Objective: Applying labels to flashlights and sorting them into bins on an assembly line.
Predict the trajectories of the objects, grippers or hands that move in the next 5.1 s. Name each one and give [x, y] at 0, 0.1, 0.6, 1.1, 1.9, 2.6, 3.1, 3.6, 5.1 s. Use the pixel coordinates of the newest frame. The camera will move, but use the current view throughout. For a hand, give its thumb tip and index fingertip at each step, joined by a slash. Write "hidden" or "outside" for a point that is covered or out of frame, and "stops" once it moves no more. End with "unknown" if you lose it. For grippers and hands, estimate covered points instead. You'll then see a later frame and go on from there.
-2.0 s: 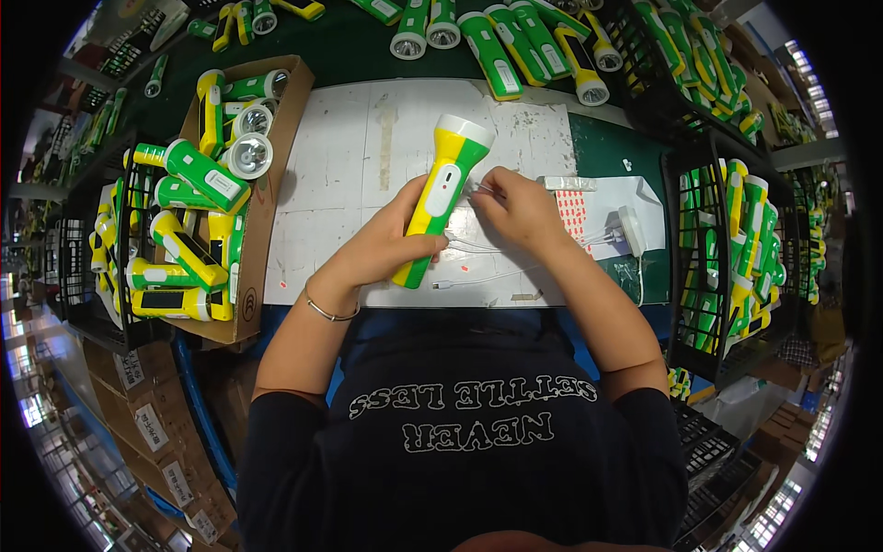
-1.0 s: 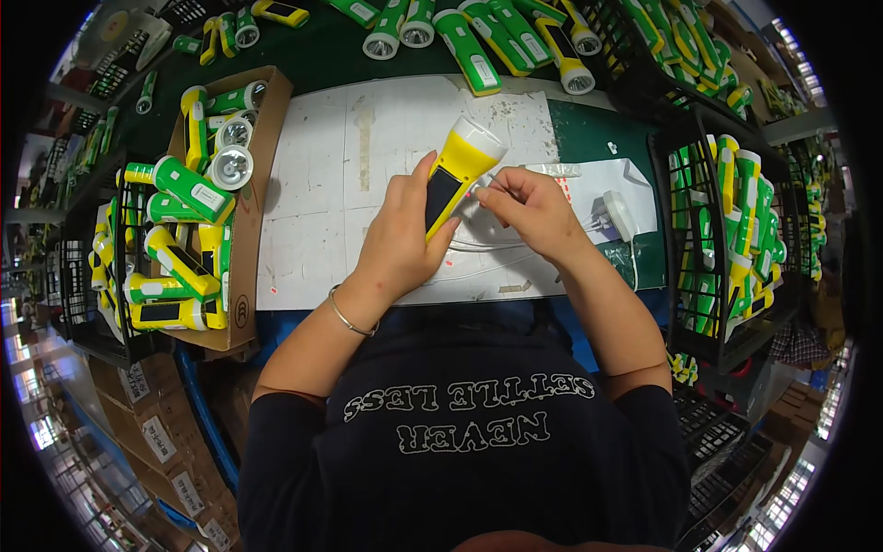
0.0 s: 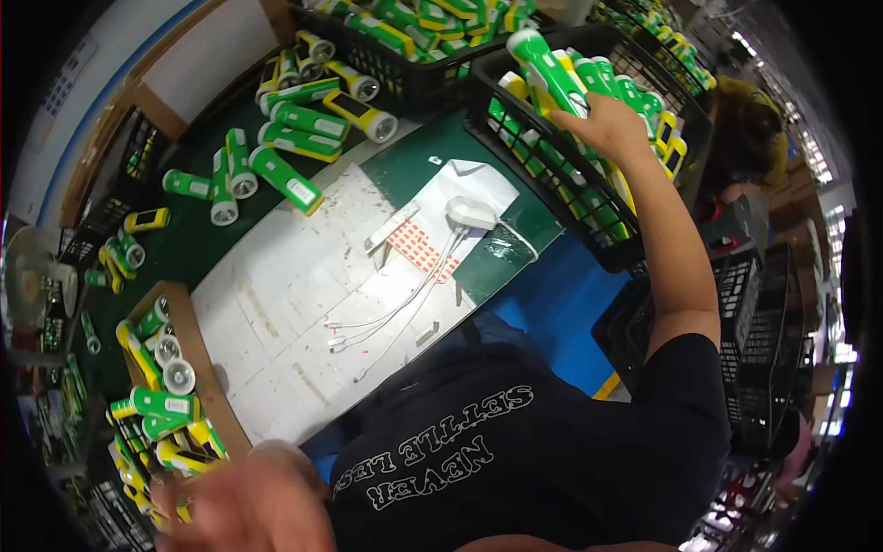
green and yellow flashlight: [549, 75] [569, 92] [571, 99] stops
green and yellow flashlight: [286, 179] [286, 179] [298, 173] [285, 245] [323, 309] [305, 299] [323, 316] [331, 318] [289, 286]
small thin metal pry tool: hidden hidden hidden hidden [376, 307] [391, 398] hidden hidden hidden
right hand: [555, 122]/[586, 122] [574, 127]/[603, 121] [309, 225]/[303, 189] [356, 302]/[319, 285] [378, 322]/[378, 310] [396, 385]/[412, 371] [350, 288]/[387, 278] [376, 309]/[337, 258] [354, 300]/[363, 289]

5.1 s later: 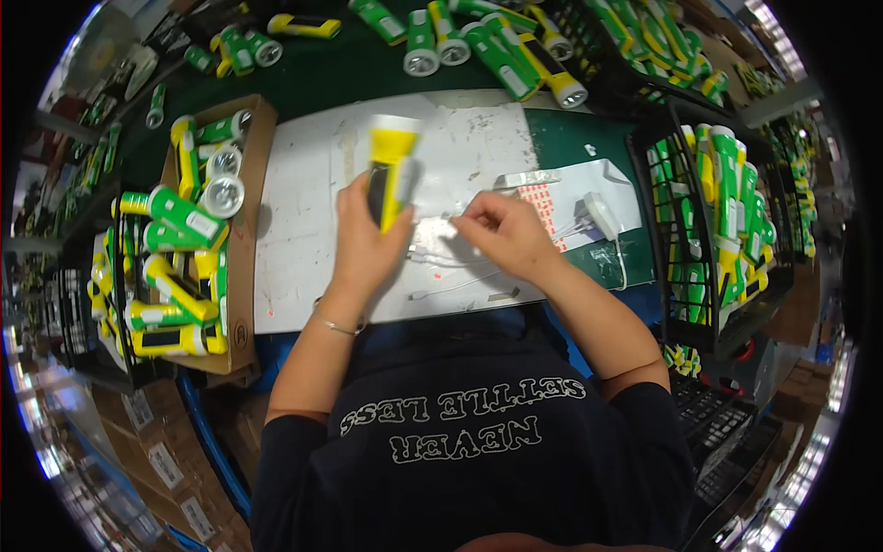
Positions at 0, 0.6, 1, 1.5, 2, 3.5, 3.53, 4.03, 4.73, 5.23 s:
green and yellow flashlight: [388, 177] [727, 147] [725, 155] hidden hidden hidden hidden hidden hidden hidden
green and yellow flashlight: [552, 72] [552, 72] [552, 72] [552, 72] [542, 65] [413, 222] [416, 221] [426, 215] [395, 191] [364, 187]
small thin metal pry tool: hidden hidden hidden hidden hidden [473, 231] [472, 231] [447, 226] [407, 217] [421, 350]
left hand: [409, 214]/[382, 177] [425, 212]/[431, 175] [425, 217]/[436, 184] [439, 208]/[448, 187] [451, 225]/[457, 201] [404, 189]/[429, 198] [408, 186]/[432, 194] [423, 186]/[435, 183] [364, 160]/[401, 165] [326, 160]/[366, 151]
right hand: [453, 226]/[465, 220] [708, 173]/[730, 183] [723, 198]/[745, 173] [712, 114]/[721, 99] [561, 100]/[567, 67] [466, 241]/[477, 239] [468, 243]/[478, 243] [437, 234]/[453, 232] [420, 223]/[433, 218] [429, 342]/[446, 327]

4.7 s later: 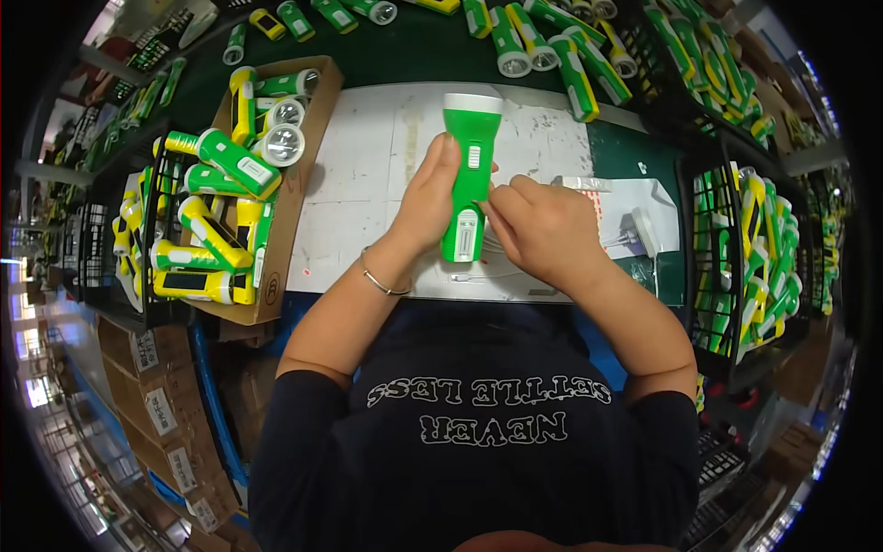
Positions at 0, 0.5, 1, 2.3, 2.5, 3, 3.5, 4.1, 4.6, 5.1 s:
green and yellow flashlight: [469, 177] [441, 167] [453, 197] [453, 195] [471, 198] [490, 189] [468, 150] [757, 201] [750, 198] [750, 198]
green and yellow flashlight: [574, 77] [574, 77] [574, 77] [574, 77] [574, 77] [574, 77] [574, 77] [574, 77] [559, 113] [479, 203]
white multi-head charging cable: [517, 273] [517, 273] [517, 273] [516, 256] [524, 248] [533, 249] [548, 252] [572, 258] stops
small thin metal pry tool: [479, 204] [465, 337] hidden hidden hidden hidden hidden hidden hidden hidden
left hand: [448, 139]/[480, 152] [412, 132]/[449, 132] [468, 174]/[466, 167] [459, 234]/[441, 189] [474, 237]/[456, 185] [477, 226]/[468, 173] [500, 193]/[482, 148] [499, 192]/[505, 145] [481, 159]/[500, 153] [475, 158]/[502, 171]
right hand: [491, 212]/[504, 210] [475, 331]/[495, 319] [500, 191]/[537, 202] [483, 243]/[496, 233] [501, 219]/[507, 223] [504, 207]/[520, 232] [497, 242]/[506, 211] [738, 185]/[754, 190] [566, 152]/[561, 168] [481, 266]/[484, 263]

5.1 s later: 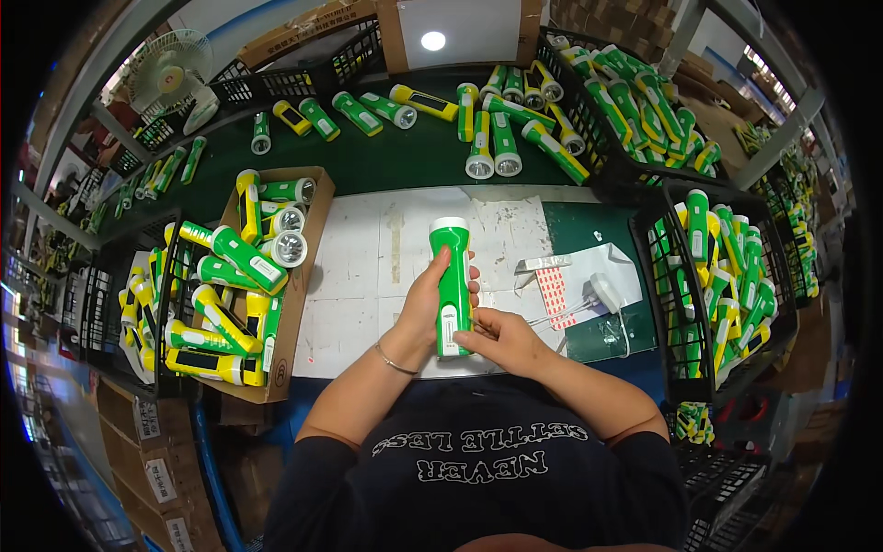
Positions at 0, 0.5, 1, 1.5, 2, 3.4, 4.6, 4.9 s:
green and yellow flashlight: [451, 286] [457, 280] [440, 275] [447, 298] [448, 295] [450, 272] [718, 235] [718, 235]
green and yellow flashlight: [556, 152] [556, 152] [556, 152] [556, 152] [556, 152] [556, 152] [556, 161] [557, 177]
white multi-head charging cable: [544, 320] [544, 320] [544, 320] [544, 320] [544, 320] [504, 320] [516, 317] [516, 317]
left hand: [443, 248]/[468, 256] [455, 246]/[467, 254] [417, 235]/[452, 246] [467, 299]/[457, 272] [421, 338]/[418, 305] [456, 302]/[443, 259] [471, 285]/[480, 263] [449, 251]/[471, 253]
right hand: [456, 338]/[460, 336] [489, 313]/[497, 312] [456, 358]/[485, 350] [481, 277]/[485, 249] [482, 304]/[467, 251] [482, 288]/[494, 287] [569, 190]/[590, 177] [566, 194]/[543, 204]

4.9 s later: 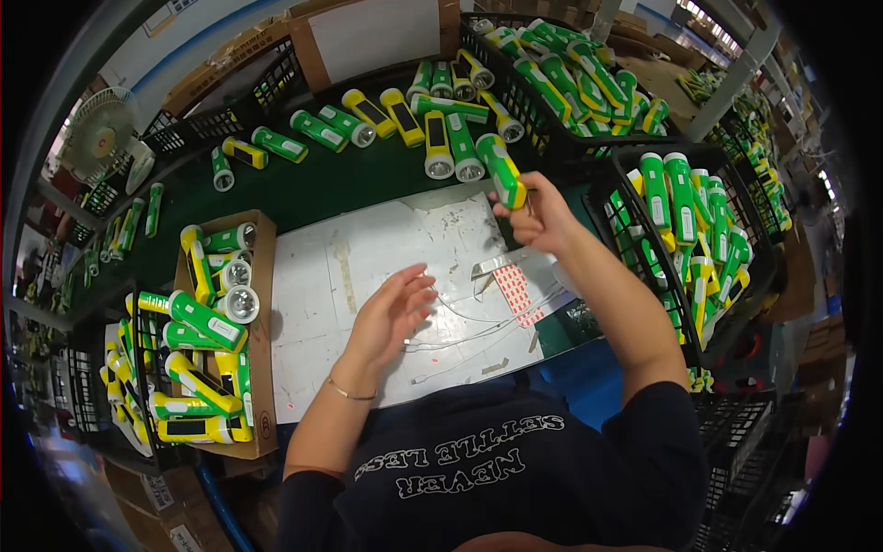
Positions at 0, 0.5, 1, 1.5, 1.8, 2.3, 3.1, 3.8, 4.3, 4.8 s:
green and yellow flashlight: [501, 171] [408, 294] [408, 298] [391, 301] [404, 313] [415, 315] [391, 309] [412, 288] [424, 263] [704, 202]
small thin metal pry tool: hidden hidden [449, 308] [437, 416] hidden hidden hidden [450, 273] hidden hidden
left hand: [399, 275]/[424, 269] [388, 261]/[425, 272] [401, 269]/[416, 271] [361, 270]/[394, 274] [407, 286]/[406, 274] [410, 341]/[397, 303] [394, 352]/[391, 295] [412, 333]/[391, 281] [404, 299]/[404, 255] [420, 299]/[415, 259]
right hand: [513, 187]/[491, 200] [446, 333]/[430, 357] [460, 322]/[464, 321] [446, 408]/[466, 399] [426, 326]/[459, 321] [455, 318]/[433, 267] [444, 282]/[446, 277] [438, 287]/[444, 295] [452, 334]/[462, 303] [672, 173]/[690, 169]

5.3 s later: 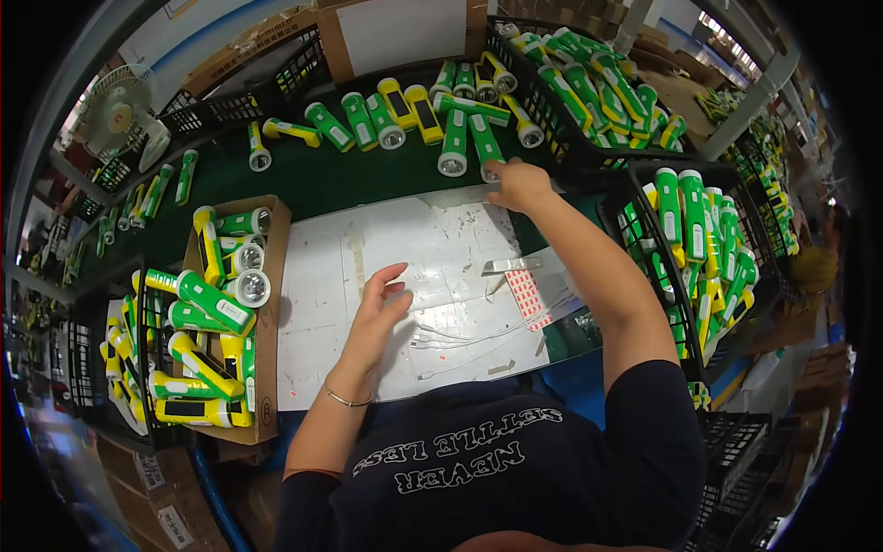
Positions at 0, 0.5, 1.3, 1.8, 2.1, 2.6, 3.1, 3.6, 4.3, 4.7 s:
green and yellow flashlight: [486, 146] [492, 149] [411, 311] [416, 310] [417, 301] [397, 295] [404, 320] [413, 321] [413, 292] [426, 284]
small thin metal pry tool: hidden hidden hidden [467, 314] hidden hidden hidden hidden hidden [469, 270]
left hand: [407, 298]/[404, 268] [406, 302]/[390, 270] [394, 282]/[423, 287] [403, 278]/[427, 291] [409, 272]/[423, 274] [368, 271]/[401, 268] [414, 306]/[412, 292] [384, 367]/[378, 337] [423, 334]/[397, 291] [420, 325]/[400, 282]
right hand: [489, 204]/[482, 172] [499, 177]/[485, 147] [469, 304]/[465, 265] [466, 323]/[468, 324] [443, 330]/[451, 327] [442, 404]/[464, 393] [440, 286]/[455, 278] [462, 328]/[435, 275] [444, 298]/[443, 296] [447, 292]/[448, 292]

